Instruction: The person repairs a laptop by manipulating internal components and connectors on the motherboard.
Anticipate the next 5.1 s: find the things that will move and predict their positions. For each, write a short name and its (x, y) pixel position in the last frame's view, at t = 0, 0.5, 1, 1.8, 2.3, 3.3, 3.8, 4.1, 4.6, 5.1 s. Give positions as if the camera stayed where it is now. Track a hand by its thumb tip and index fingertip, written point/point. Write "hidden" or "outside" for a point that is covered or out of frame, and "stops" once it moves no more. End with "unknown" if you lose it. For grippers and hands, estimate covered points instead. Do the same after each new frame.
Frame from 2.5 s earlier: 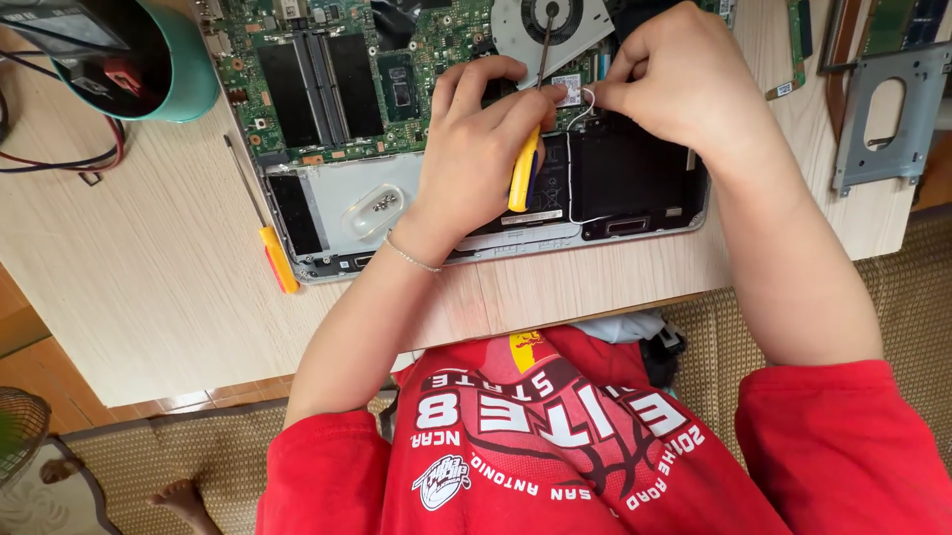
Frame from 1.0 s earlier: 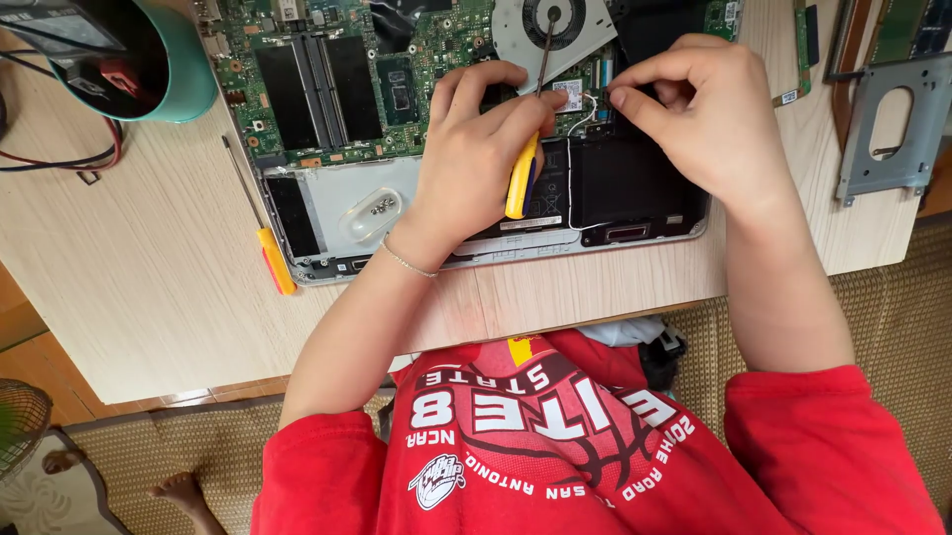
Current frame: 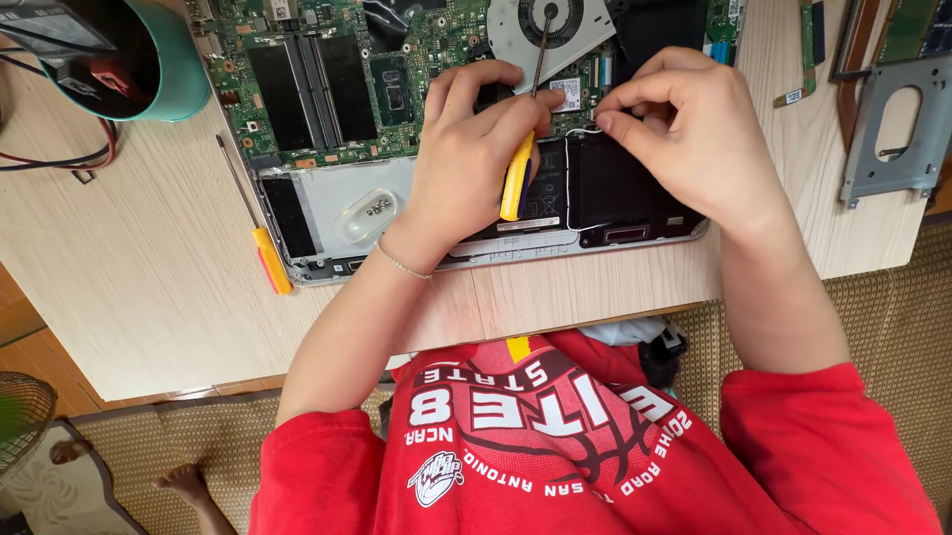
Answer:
yellow and blue screwdriver: (522, 152) (525, 153) (523, 153) (524, 151) (528, 151) (528, 150) (528, 151) (549, 169) (549, 169) (542, 156)
thin white antenna wire: (568, 141) (568, 142) (568, 142) (569, 139) (571, 138) (569, 139) (569, 137) (573, 126) (577, 124) (570, 134)
left hand: (533, 144)/(557, 97) (537, 142)/(553, 102) (534, 145)/(556, 99) (534, 144)/(556, 100) (536, 144)/(559, 104) (539, 143)/(561, 102) (539, 143)/(553, 113) (554, 160)/(566, 133) (555, 148)/(570, 127) (555, 146)/(563, 120)
right hand: (604, 122)/(606, 105) (595, 139)/(591, 126) (605, 119)/(604, 111) (605, 116)/(607, 110) (609, 115)/(611, 99) (604, 111)/(617, 94) (604, 107)/(610, 86) (602, 106)/(617, 87) stops

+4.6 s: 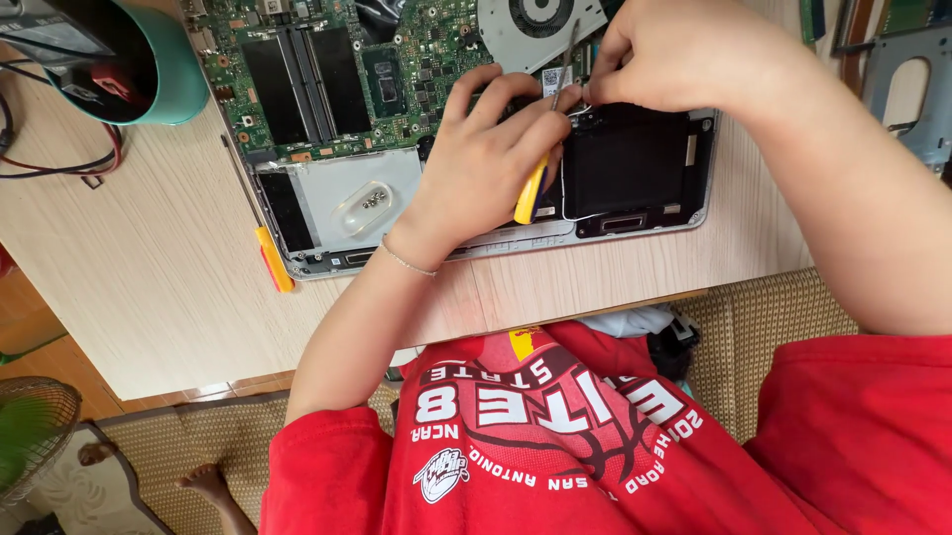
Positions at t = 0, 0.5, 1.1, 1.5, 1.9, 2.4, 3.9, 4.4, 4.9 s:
yellow and blue screwdriver: (538, 165) (531, 152) stops
left hand: (544, 144)/(558, 122) (544, 142)/(549, 116) (539, 142)/(553, 104) (538, 139)/(550, 103) (537, 141)/(547, 104) (538, 145)/(553, 98) stops
right hand: (598, 100)/(609, 88) (592, 100)/(608, 84) (596, 102)/(608, 88) (598, 96)/(606, 79) (590, 94)/(611, 70) (584, 109)/(589, 90) (591, 107)/(592, 96) (582, 77)/(586, 68) (597, 94)/(600, 84)

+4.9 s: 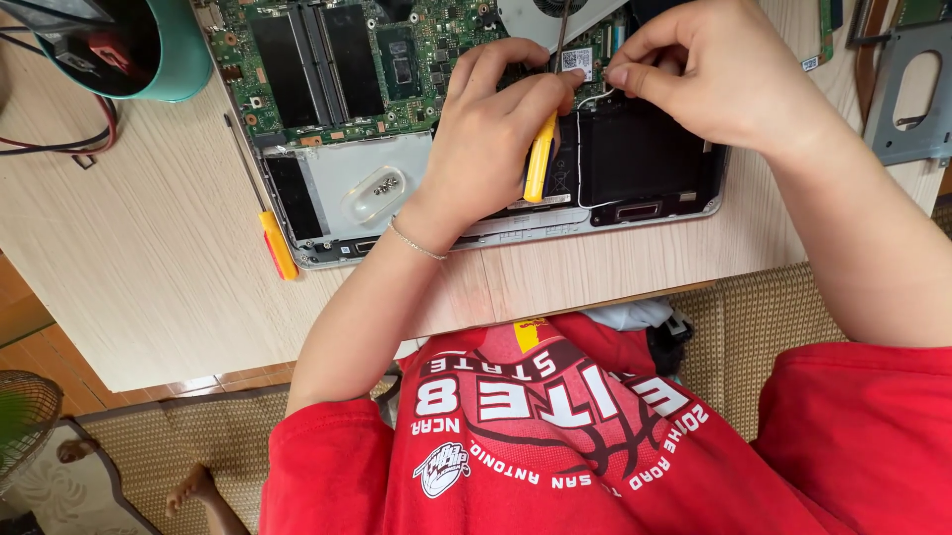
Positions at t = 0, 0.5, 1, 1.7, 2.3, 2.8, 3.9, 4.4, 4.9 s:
right hand: (617, 75)/(619, 64) (616, 80)/(631, 58) (617, 76)/(625, 54) (616, 79)/(624, 60) (610, 72)/(624, 51) (607, 78)/(636, 49) (641, 112)/(613, 74) (657, 103)/(613, 81) (663, 68)/(639, 53)

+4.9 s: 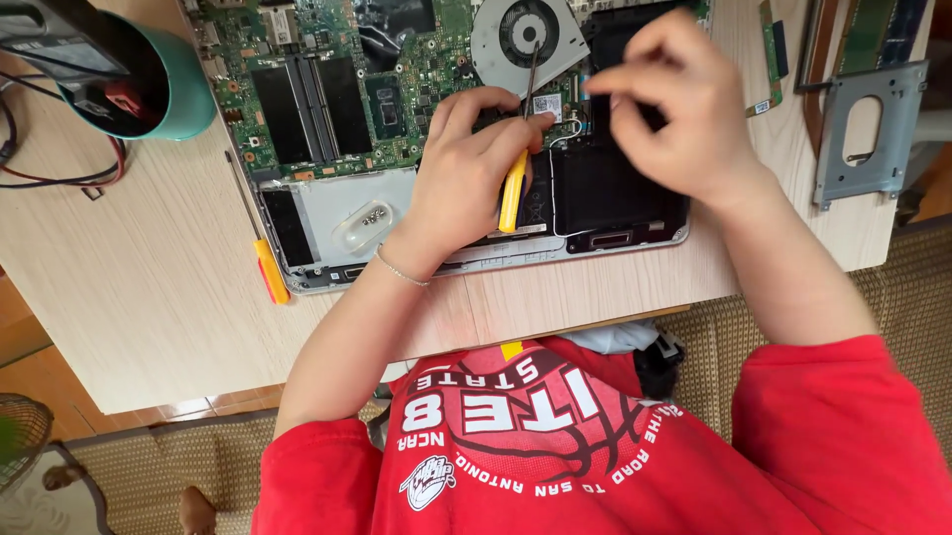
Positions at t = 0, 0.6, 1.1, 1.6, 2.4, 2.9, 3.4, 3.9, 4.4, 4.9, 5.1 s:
left hand: (528, 161)/(547, 126) (528, 164)/(547, 120) (527, 163)/(549, 124) (530, 159)/(549, 118) (531, 157)/(550, 119) (532, 156)/(551, 115) (534, 158)/(549, 118) (535, 155)/(548, 121) (530, 159)/(548, 118) (546, 165)/(537, 143) (547, 162)/(536, 141)
right hand: (614, 113)/(593, 101) (581, 123)/(592, 109) (580, 120)/(585, 104) (580, 109)/(592, 89) (584, 108)/(591, 92) (579, 113)/(600, 100) (580, 109)/(599, 105) stops

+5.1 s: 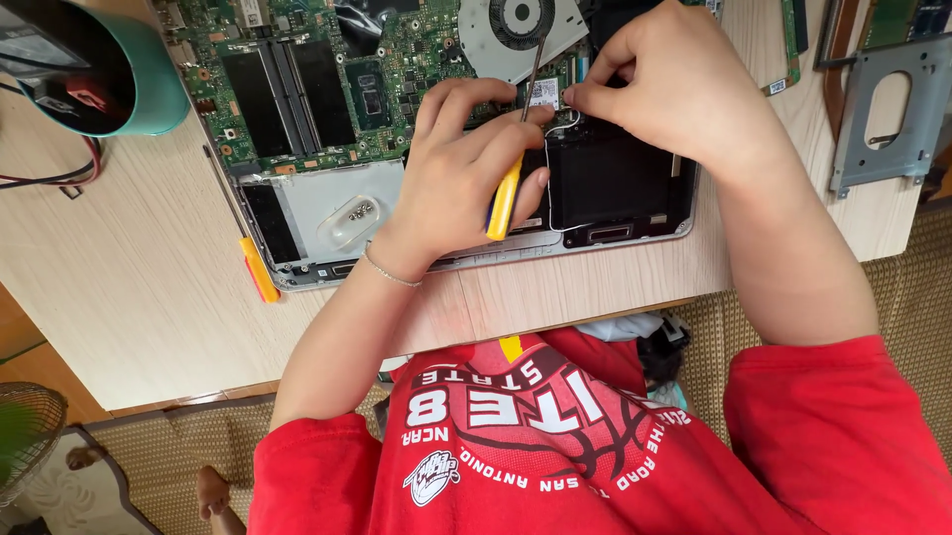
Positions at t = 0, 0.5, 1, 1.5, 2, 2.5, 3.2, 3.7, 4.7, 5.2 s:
yellow and blue screwdriver: (513, 168) (513, 164) (514, 165) (515, 165) (516, 165) (517, 165) (514, 164) (515, 164) (486, 165) (450, 135)
left hand: (541, 166)/(528, 145) (532, 147)/(532, 134) (533, 146)/(533, 133) (532, 147)/(537, 126) (527, 148)/(532, 132) (526, 146)/(540, 121) (531, 148)/(541, 124) (530, 146)/(538, 125) (499, 162)/(499, 156) (487, 116)/(484, 120)

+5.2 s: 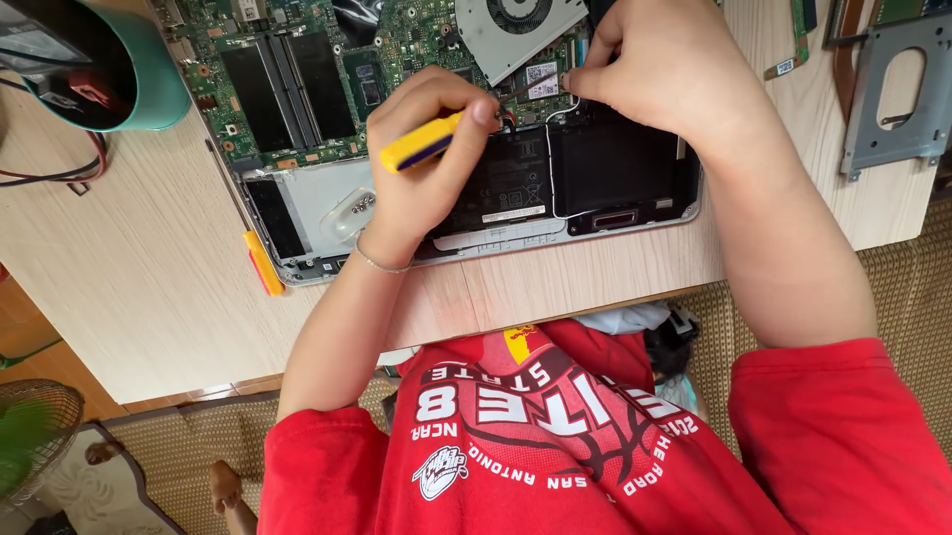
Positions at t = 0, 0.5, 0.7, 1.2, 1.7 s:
yellow and blue screwdriver: (451, 126) (475, 151) (476, 148) (468, 144) (454, 138)
left hand: (487, 106)/(485, 110) (502, 142)/(497, 134) (501, 144)/(496, 136) (496, 134)/(487, 136) (482, 127)/(485, 126)

